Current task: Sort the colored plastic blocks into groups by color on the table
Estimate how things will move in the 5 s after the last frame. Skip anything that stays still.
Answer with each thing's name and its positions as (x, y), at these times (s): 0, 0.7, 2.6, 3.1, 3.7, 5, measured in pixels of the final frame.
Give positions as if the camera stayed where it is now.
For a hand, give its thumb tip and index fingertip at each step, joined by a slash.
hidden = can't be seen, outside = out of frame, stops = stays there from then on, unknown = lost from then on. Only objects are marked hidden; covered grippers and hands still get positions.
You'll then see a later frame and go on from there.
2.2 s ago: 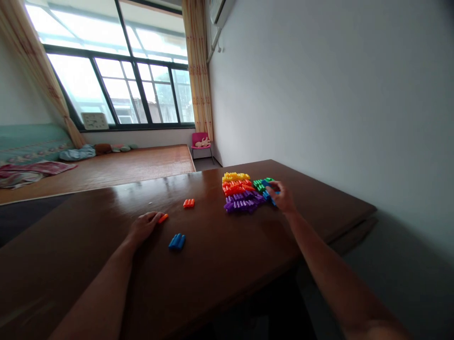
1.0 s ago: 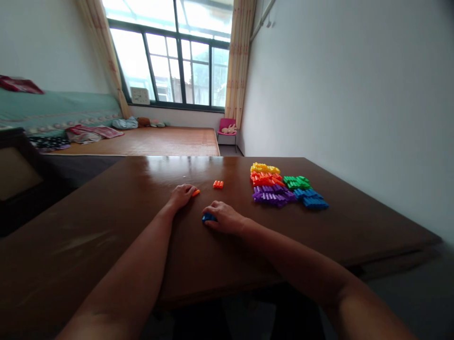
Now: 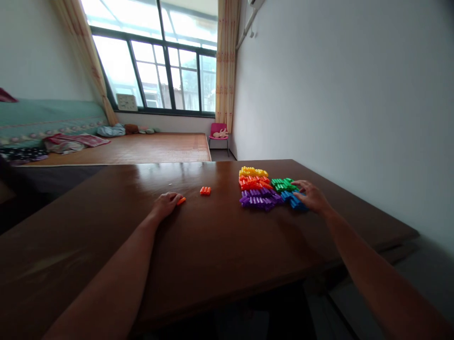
left hand: (181, 196)/(181, 199) (174, 193)/(177, 193) (171, 189)/(174, 193) (172, 190)/(175, 193) (163, 185)/(170, 191) (175, 191)/(175, 195)
right hand: (292, 193)/(288, 185) (206, 198)/(206, 194) unknown

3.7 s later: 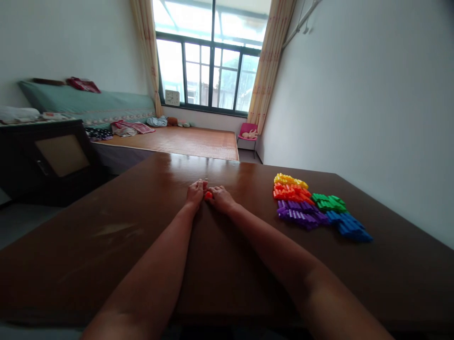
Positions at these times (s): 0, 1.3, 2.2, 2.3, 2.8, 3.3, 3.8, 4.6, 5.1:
bunch of purple and blue blocks: (318, 218) (318, 218) (318, 218) (315, 214) (297, 217) (240, 200) (231, 193) (238, 199) (237, 203)
left hand: (204, 177)/(208, 184) (213, 185)/(212, 189) (255, 195)/(251, 188) (281, 207)/(275, 189) (286, 230)/(289, 208) (230, 212)/(231, 197) (219, 189)/(219, 182) (224, 193)/(227, 191) (224, 193)/(225, 189)
right hand: (207, 201)/(208, 192) (245, 228)/(235, 220) (364, 204)/(354, 204) (352, 207)/(344, 204) (307, 205)/(301, 202) (253, 187)/(249, 186) (266, 218)/(259, 195) (256, 191)/(256, 179) (288, 169)/(289, 172)

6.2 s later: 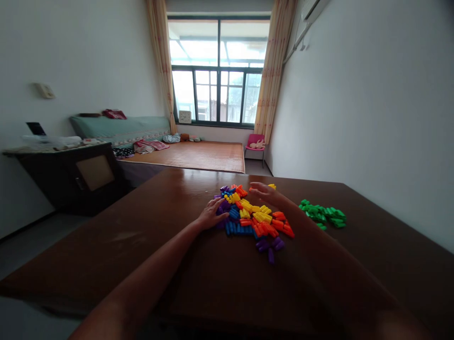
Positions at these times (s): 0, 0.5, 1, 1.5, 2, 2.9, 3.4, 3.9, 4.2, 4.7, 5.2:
bunch of orange and yellow blocks: (259, 216) (259, 215) (237, 199) (242, 195) (242, 195) hidden hidden hidden hidden hidden hidden
bunch of green blocks: (323, 214) (323, 214) (323, 214) (323, 214) (291, 211) (238, 211) (239, 206) (239, 206) (239, 206) hidden hidden
green plastic block: hidden hidden hidden hidden hidden (290, 198) (290, 198) (281, 204) (278, 206) hidden hidden
heap of mixed color blocks: hidden hidden hidden hidden hidden (235, 218) (236, 212) (240, 212) (243, 212) (237, 208) (224, 209)
left hand: (228, 215)/(225, 199) (229, 216)/(229, 200) (227, 215)/(225, 198) (218, 203)/(219, 196) (219, 204)/(220, 198) (215, 200)/(215, 193) (218, 203)/(222, 201) (217, 203)/(221, 201) (217, 203)/(220, 200) (242, 241)/(247, 232) (233, 240)/(233, 235)
right hand: (251, 192)/(249, 185) (272, 240)/(267, 212) (227, 209)/(223, 198) (328, 194)/(326, 193) (287, 206)/(288, 203) (233, 188)/(229, 184) (250, 234)/(244, 227) unknown

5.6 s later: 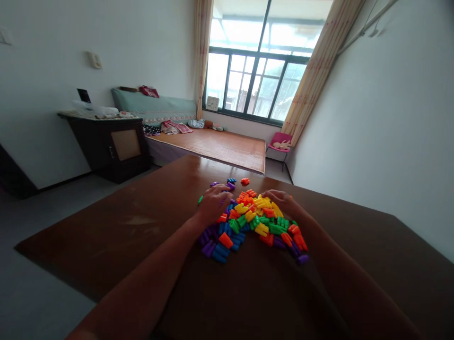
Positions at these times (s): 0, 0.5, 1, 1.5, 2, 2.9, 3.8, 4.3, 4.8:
heap of mixed color blocks: (250, 222) (252, 222) (263, 236) (258, 231) (260, 233) (263, 224) (267, 222) (270, 219) (264, 219)
left hand: (229, 199)/(231, 199) (234, 196)/(236, 196) (289, 212)/(292, 215) (236, 179)/(234, 176) (257, 199)/(260, 196) (254, 272)/(260, 240) (248, 275)/(261, 245) (250, 223)/(254, 214) unknown
right hand: (269, 194)/(263, 198) (299, 220)/(294, 217) (305, 221)/(296, 216) (300, 222)/(292, 218) (298, 224)/(291, 220) (285, 257)/(283, 225) (286, 288)/(277, 251) (298, 222)/(295, 207) (284, 229)/(280, 213)

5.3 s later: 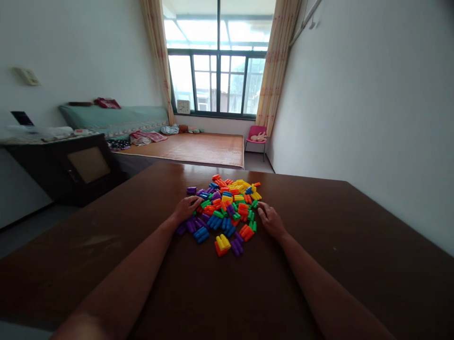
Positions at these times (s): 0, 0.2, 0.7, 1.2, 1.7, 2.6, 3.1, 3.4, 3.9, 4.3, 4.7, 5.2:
orange plastic block: (216, 178) (216, 178) (216, 178) (216, 178) (216, 178) (218, 185) (219, 190) (273, 192) (280, 196) (278, 188) stops
orange plastic block: hidden hidden hidden hidden hidden hidden (267, 221) (267, 221) (267, 221) (267, 221) (266, 221) (280, 193)
left hand: (202, 199)/(204, 201) (200, 197)/(203, 200) (191, 194)/(196, 194) (188, 191)/(191, 187) (197, 191)/(201, 192) stops
right hand: (260, 210)/(256, 204) (258, 212)/(253, 211) (260, 213)/(256, 216) (262, 201)/(258, 203) (247, 183)/(248, 182) unknown

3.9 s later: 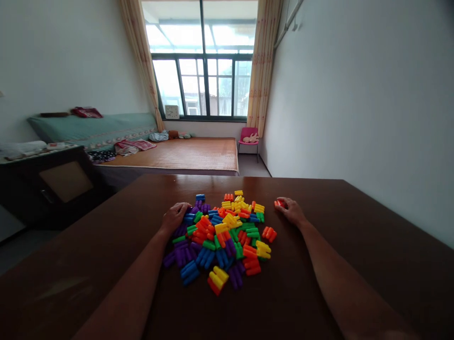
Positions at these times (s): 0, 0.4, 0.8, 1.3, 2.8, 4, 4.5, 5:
orange plastic block: (269, 233) (269, 233) (269, 235) (280, 200) (284, 196) stops
orange plastic block: hidden hidden hidden hidden (244, 208) (265, 196) stops
left hand: (187, 205)/(191, 208) (187, 205)/(190, 208) (187, 205)/(191, 208) (187, 205)/(190, 208) (187, 204)/(189, 203) (197, 211)/(194, 201) (202, 211)/(205, 205) (207, 204)/(210, 201)
right hand: (276, 205)/(276, 199) (274, 194)/(274, 189) (273, 235)/(265, 228) (280, 201)/(280, 202) (245, 212)/(243, 209) (267, 199)/(267, 193) (235, 219)/(233, 214) (231, 213)/(226, 209)

